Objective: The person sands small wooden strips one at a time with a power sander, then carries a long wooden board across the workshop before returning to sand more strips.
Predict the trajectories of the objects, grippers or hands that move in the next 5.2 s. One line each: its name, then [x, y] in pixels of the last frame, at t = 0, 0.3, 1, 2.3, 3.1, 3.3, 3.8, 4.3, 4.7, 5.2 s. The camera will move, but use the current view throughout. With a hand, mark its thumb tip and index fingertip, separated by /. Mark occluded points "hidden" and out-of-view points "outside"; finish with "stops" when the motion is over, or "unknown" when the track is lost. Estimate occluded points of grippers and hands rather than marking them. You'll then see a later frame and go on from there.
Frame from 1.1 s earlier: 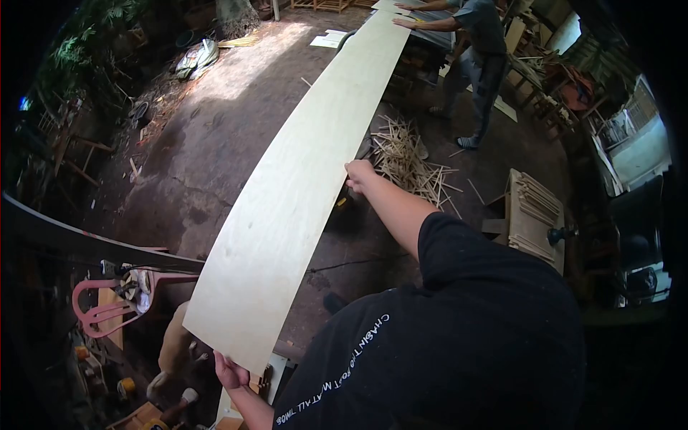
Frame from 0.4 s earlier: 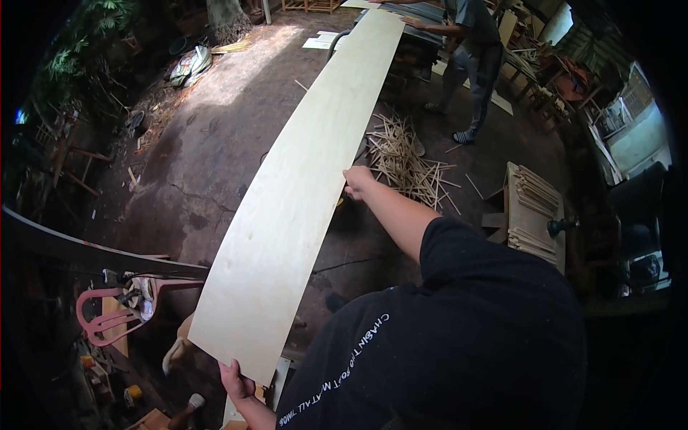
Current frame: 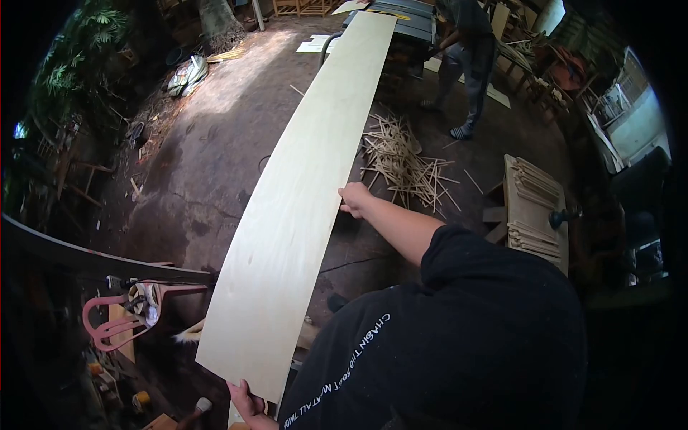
long pale plywood board: [302, 185] [312, 192] [369, 181] [502, 103] [524, 82] [528, 81] [529, 84] [511, 79] stops
left hand: [244, 377]/[228, 363] [251, 392]/[234, 379] [302, 409]/[280, 397] [448, 219]/[444, 216] [366, 230]/[359, 234] [424, 195]/[416, 198] [425, 187]/[417, 190] [409, 158]/[401, 161] [427, 138]/[417, 138] [522, 229]/[518, 225]
right hand: [337, 188]/[337, 190] [342, 209]/[342, 210] [388, 225]/[385, 222] [504, 177]/[498, 176] [533, 121]/[532, 121] [538, 116]/[536, 116] [529, 117]/[529, 118] [504, 111]/[504, 115] [507, 220]/[507, 225] [537, 311]/[535, 312]

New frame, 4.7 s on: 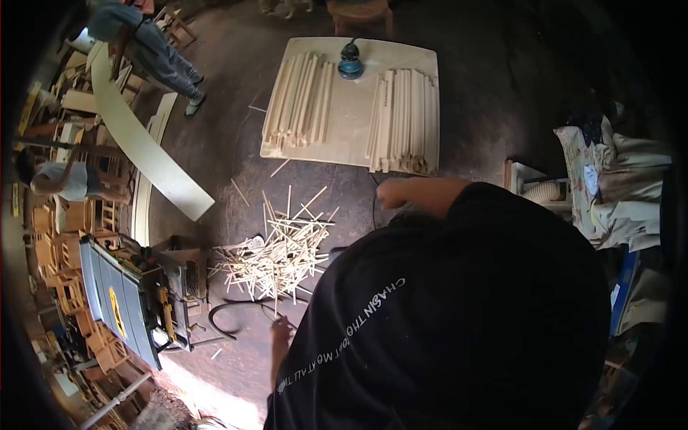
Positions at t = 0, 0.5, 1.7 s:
left hand: [287, 316]/[287, 320] [399, 184]/[386, 181] [409, 24]/[403, 33]
right hand: [384, 208]/[387, 200] [498, 164]/[494, 157] [484, 45]/[481, 46]

